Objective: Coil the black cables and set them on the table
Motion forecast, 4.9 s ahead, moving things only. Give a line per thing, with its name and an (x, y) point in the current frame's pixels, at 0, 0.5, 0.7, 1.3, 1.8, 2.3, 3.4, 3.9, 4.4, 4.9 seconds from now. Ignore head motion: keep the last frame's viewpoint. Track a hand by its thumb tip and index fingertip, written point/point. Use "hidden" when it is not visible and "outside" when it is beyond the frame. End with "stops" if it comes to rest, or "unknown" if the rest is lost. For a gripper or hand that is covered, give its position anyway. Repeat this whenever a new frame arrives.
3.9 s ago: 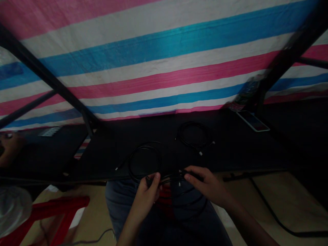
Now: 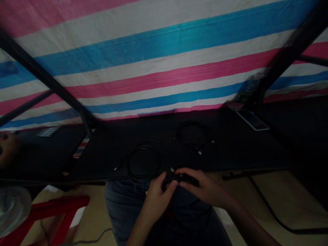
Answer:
black cable: (183, 200) (187, 204) (187, 179) (195, 137) (194, 133) stops
black cable: (143, 162) (143, 162) (143, 162) (144, 161) (148, 166) (166, 176) (166, 184) (164, 184) (163, 185) (168, 184)
left hand: (175, 180)/(176, 179) (167, 172)/(174, 180) (157, 163)/(162, 167) (137, 158)/(130, 154) (133, 158)/(134, 157) (150, 162)/(150, 166) (141, 182)/(136, 191) (140, 183)/(133, 195) (140, 184)/(135, 197) (152, 186)/(147, 198)
right hand: (181, 184)/(172, 174) (178, 188)/(172, 183) (190, 159)/(189, 154) (198, 122)/(201, 123) (199, 125)/(199, 125) (179, 158)/(175, 157) (205, 168)/(217, 179) (204, 168)/(215, 177) (212, 165)/(219, 175) (209, 168)/(214, 178)

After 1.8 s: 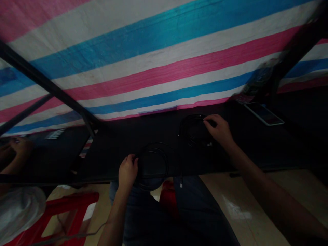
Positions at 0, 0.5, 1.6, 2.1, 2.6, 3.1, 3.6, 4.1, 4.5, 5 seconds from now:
black cable: (151, 166) (168, 179) (169, 187) (167, 187) (166, 187) (171, 186) (179, 189) (184, 199) (177, 183) (181, 187)
left hand: (136, 158)/(136, 157) (152, 164)/(152, 167) (143, 184)/(139, 193) (142, 185)/(136, 197) (143, 186)/(138, 199) (154, 189)/(150, 201) (167, 191)/(165, 202) (177, 196)/(174, 207) (163, 185)/(161, 196) (171, 190)/(172, 199)
right hand: (204, 122)/(203, 122) (182, 159)/(178, 157) (211, 170)/(224, 180) (209, 168)/(222, 178) (219, 165)/(227, 176) (216, 168)/(221, 179) (196, 181)/(201, 190) (193, 189)/(203, 198) (199, 176)/(207, 185) (193, 181)/(201, 190)

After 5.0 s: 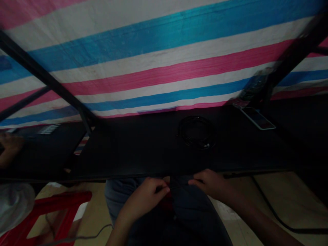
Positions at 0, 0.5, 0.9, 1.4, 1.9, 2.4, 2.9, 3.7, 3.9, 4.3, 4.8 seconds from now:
black cable: (178, 186) (178, 192) (178, 185) (179, 185) (179, 185) (175, 178) (175, 184) (175, 188) (177, 192) (174, 189) (176, 190)
left hand: (168, 189)/(169, 197) (173, 191)/(173, 201) (167, 184)/(167, 195) (171, 187)/(171, 196) (171, 185)/(170, 197) (158, 180)/(159, 191) (157, 189)/(156, 199) (152, 188)/(151, 199) (162, 192)/(162, 202) (154, 189)/(153, 200) (159, 191)/(160, 199)
right hand: (190, 181)/(197, 189) (184, 189)/(191, 196) (191, 181)/(199, 190) (189, 182)/(196, 190) (187, 183)/(196, 191) (192, 177)/(201, 186) (197, 181)/(205, 189) (198, 188)/(204, 196) (192, 189)/(196, 199) (194, 185)/(201, 194) (194, 187)/(200, 196)

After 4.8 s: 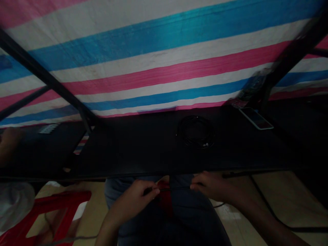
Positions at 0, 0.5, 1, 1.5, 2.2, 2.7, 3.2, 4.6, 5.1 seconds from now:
black cable: (175, 189) (178, 194) (177, 188) (172, 177) (177, 190) (176, 186) (153, 159) (176, 189) (181, 199)
left hand: (158, 190)/(159, 198) (168, 194)/(170, 201) (164, 186)/(164, 197) (151, 181)/(151, 188) (160, 194)/(160, 203) (155, 184)/(150, 202) (85, 164)/(86, 175) (185, 211)/(193, 204) (175, 187)/(176, 188)
right hand: (192, 186)/(199, 195) (189, 192)/(197, 201) (189, 190)/(197, 198) (194, 181)/(200, 190) (196, 189)/(200, 197) (198, 184)/(208, 192) (217, 165)/(226, 173) (180, 176)/(187, 186) (178, 193)/(189, 205)

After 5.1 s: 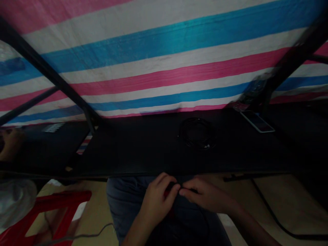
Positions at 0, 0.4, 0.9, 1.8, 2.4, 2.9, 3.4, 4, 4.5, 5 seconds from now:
black cable: (182, 198) (171, 191) (179, 202) (175, 192) (170, 186) (177, 197) (166, 183) (165, 190) (167, 181) (176, 195)
left hand: (176, 186)/(178, 188) (151, 170)/(153, 183) (179, 185)/(178, 203) (161, 172)/(164, 185) (150, 169)/(147, 189) (170, 176)/(168, 194) (143, 167)/(141, 189) (140, 172)/(140, 195) (144, 169)/(142, 193) (163, 172)/(163, 178)
right hand: (179, 193)/(190, 204) (186, 195)/(190, 201) (178, 195)/(178, 200) (184, 180)/(187, 190) (180, 183)/(182, 191) (179, 190)/(176, 194) (178, 183)/(179, 189) (176, 200)/(178, 206) (182, 177)/(178, 154) (178, 191)/(169, 191)

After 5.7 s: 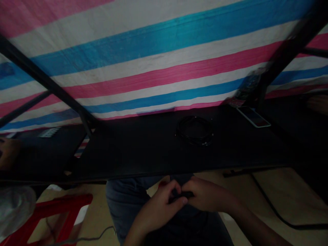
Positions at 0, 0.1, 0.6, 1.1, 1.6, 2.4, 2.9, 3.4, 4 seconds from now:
black cable: (183, 207) (181, 196) (182, 205) (168, 184) (181, 202) (177, 195) (171, 187) (179, 195) (175, 191)
left hand: (184, 197)/(180, 196) (176, 187)/(173, 188) (176, 187)/(176, 202) (143, 168)/(146, 189) (176, 184)/(172, 201) (158, 171)/(166, 188) (148, 170)/(148, 193) (158, 173)/(163, 180) (156, 167)/(153, 187)
right hand: (185, 198)/(180, 203) (182, 188)/(178, 192) (178, 195)/(172, 198) (178, 175)/(176, 183) (177, 194)/(172, 193) (180, 181)/(174, 183) (176, 187)/(174, 190) (178, 187)/(180, 194) (178, 180)/(178, 183)

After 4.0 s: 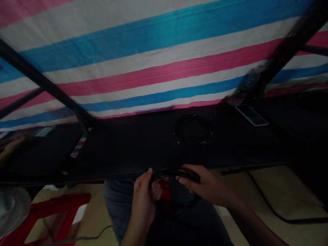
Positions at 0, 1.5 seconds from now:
black cable: (174, 191) (171, 152)
left hand: (154, 167)/(151, 187) (164, 139)/(161, 133)
right hand: (177, 180)/(177, 183) (176, 141)/(172, 136)

